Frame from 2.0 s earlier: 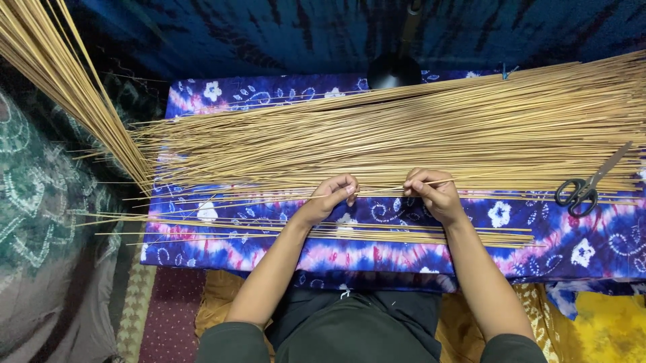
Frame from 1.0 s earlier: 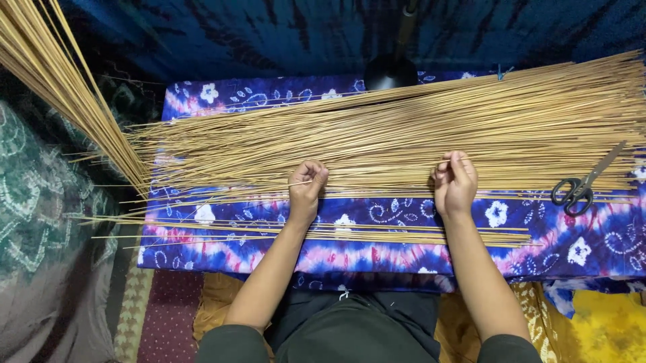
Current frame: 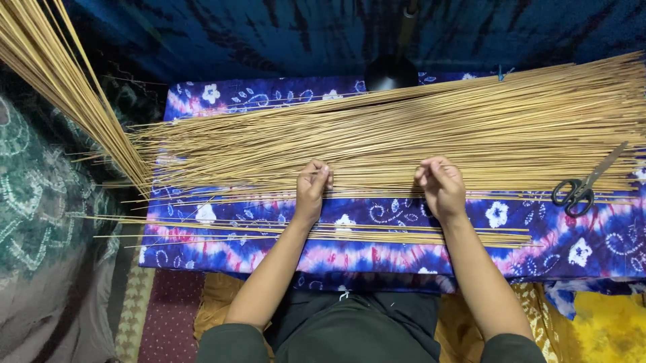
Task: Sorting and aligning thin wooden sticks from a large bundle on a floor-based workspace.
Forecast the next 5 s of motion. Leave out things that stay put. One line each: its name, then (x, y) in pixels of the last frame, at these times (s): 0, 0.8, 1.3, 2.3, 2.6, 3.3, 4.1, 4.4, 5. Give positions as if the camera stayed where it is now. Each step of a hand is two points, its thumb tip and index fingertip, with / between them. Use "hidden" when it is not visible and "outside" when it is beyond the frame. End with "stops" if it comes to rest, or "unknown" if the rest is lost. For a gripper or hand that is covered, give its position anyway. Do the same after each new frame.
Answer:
thin wooden stick: (328, 172) (325, 172) (312, 205) (306, 236) hidden hidden hidden hidden hidden
left hand: (327, 166)/(329, 172) (326, 165)/(333, 171) (290, 197)/(304, 202) (311, 255)/(305, 263) (326, 236)/(330, 234) (331, 239)/(333, 230) (336, 235)/(337, 230) (336, 208)/(338, 201) (343, 171)/(345, 166)
right hand: (435, 161)/(424, 161) (432, 163)/(408, 161) (421, 214)/(422, 200) (438, 228)/(436, 227) (436, 233)/(433, 231) (429, 242)/(429, 230) (429, 236)/(431, 230) (419, 199)/(424, 193) (409, 160)/(411, 160)

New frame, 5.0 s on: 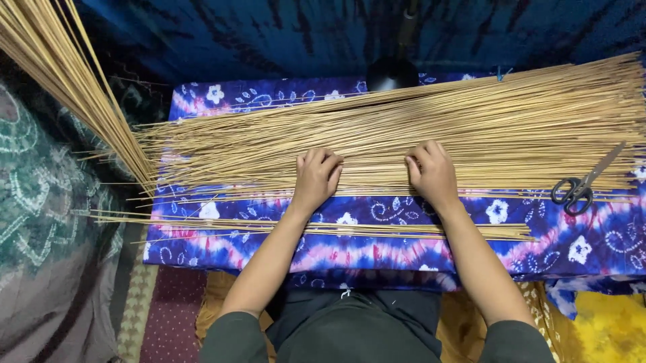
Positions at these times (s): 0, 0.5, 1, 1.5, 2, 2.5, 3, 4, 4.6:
thin wooden stick: hidden (372, 150) (372, 153) (370, 158) (366, 157) (361, 157) (361, 159) (362, 165) (360, 159)
left hand: (341, 169)/(344, 164) (326, 158)/(330, 149) (311, 149)/(308, 142) (337, 170)/(330, 170) (330, 162)/(329, 143) (315, 153)/(323, 152) (316, 154)/(326, 153) (329, 163)/(338, 161) (316, 158)/(328, 157)
right hand: (407, 158)/(408, 158) (450, 143)/(446, 139) (495, 138)/(495, 130) (491, 133)/(505, 144) (448, 145)/(469, 150) (426, 156)/(417, 155) (432, 157)/(419, 154) (430, 156)/(421, 154) (450, 149)/(435, 151)

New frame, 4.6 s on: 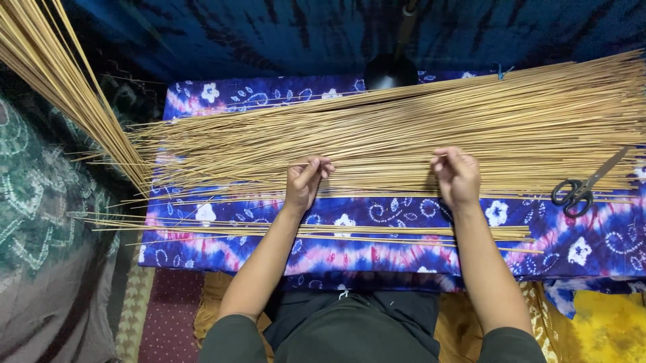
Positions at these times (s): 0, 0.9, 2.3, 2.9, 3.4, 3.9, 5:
left hand: (317, 158)/(329, 158) (327, 160)/(335, 157) (336, 167)/(336, 165) stops
right hand: (453, 149)/(438, 151) (446, 148)/(429, 149) (444, 150)/(428, 151) (445, 149)/(429, 150) (442, 152)/(426, 153) (443, 150)/(428, 151) (438, 153)/(423, 155)

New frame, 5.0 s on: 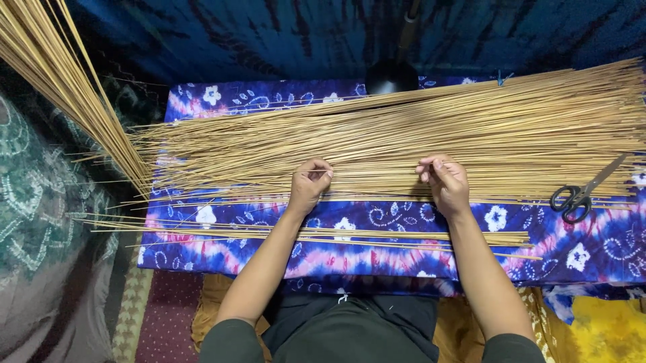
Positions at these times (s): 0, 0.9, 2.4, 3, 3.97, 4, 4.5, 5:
thin wooden stick: (355, 167) (353, 169) (352, 169) (346, 175) stops
left hand: (334, 175)/(332, 172) (333, 172)/(334, 173) (336, 174)/(339, 167) (343, 177)/(344, 172) (348, 180)/(351, 177) stops
right hand: (436, 158)/(422, 160) (439, 159)/(425, 160) (440, 162)/(425, 161) (410, 178)/(398, 174) (404, 180)/(394, 178) (404, 180)/(394, 178) (402, 180)/(391, 179) (398, 184)/(388, 183)

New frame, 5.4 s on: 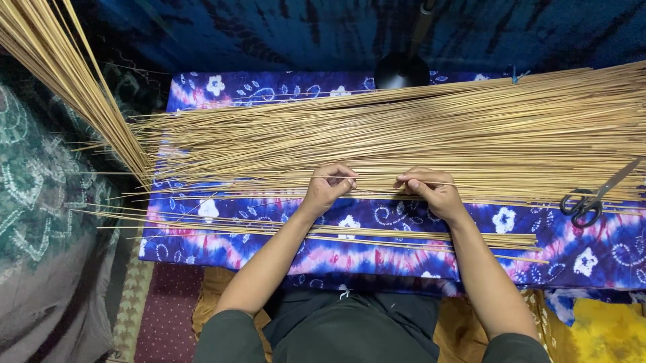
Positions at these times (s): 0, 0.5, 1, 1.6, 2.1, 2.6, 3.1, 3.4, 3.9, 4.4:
thin wooden stick: (349, 177) (350, 177) (350, 179) (348, 177) (348, 178) (346, 178) (346, 178) (345, 177) (345, 178) (335, 179)

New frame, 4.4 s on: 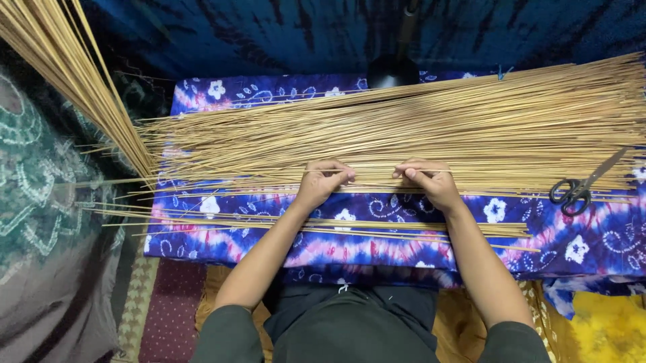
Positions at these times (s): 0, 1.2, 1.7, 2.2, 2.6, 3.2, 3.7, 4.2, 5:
thin wooden stick: (333, 170) (317, 218) (316, 218) (321, 221) (328, 216) (331, 216) (334, 219) (328, 225) (328, 223)
left hand: (354, 172)/(355, 170) (364, 223)/(365, 220) (358, 222)/(363, 221) (359, 221)/(367, 219) (358, 219)/(366, 219) (363, 224)/(366, 219) (356, 222)/(365, 220) (357, 227)/(363, 226) (354, 226)/(361, 225)
right hand: (407, 172)/(397, 170) (423, 213)/(411, 209) (423, 215)/(412, 213) (426, 215)/(414, 213) (424, 216)/(413, 213) (431, 214)/(420, 210) (430, 220)/(418, 216) (430, 221)/(418, 217) (428, 224)/(416, 222)

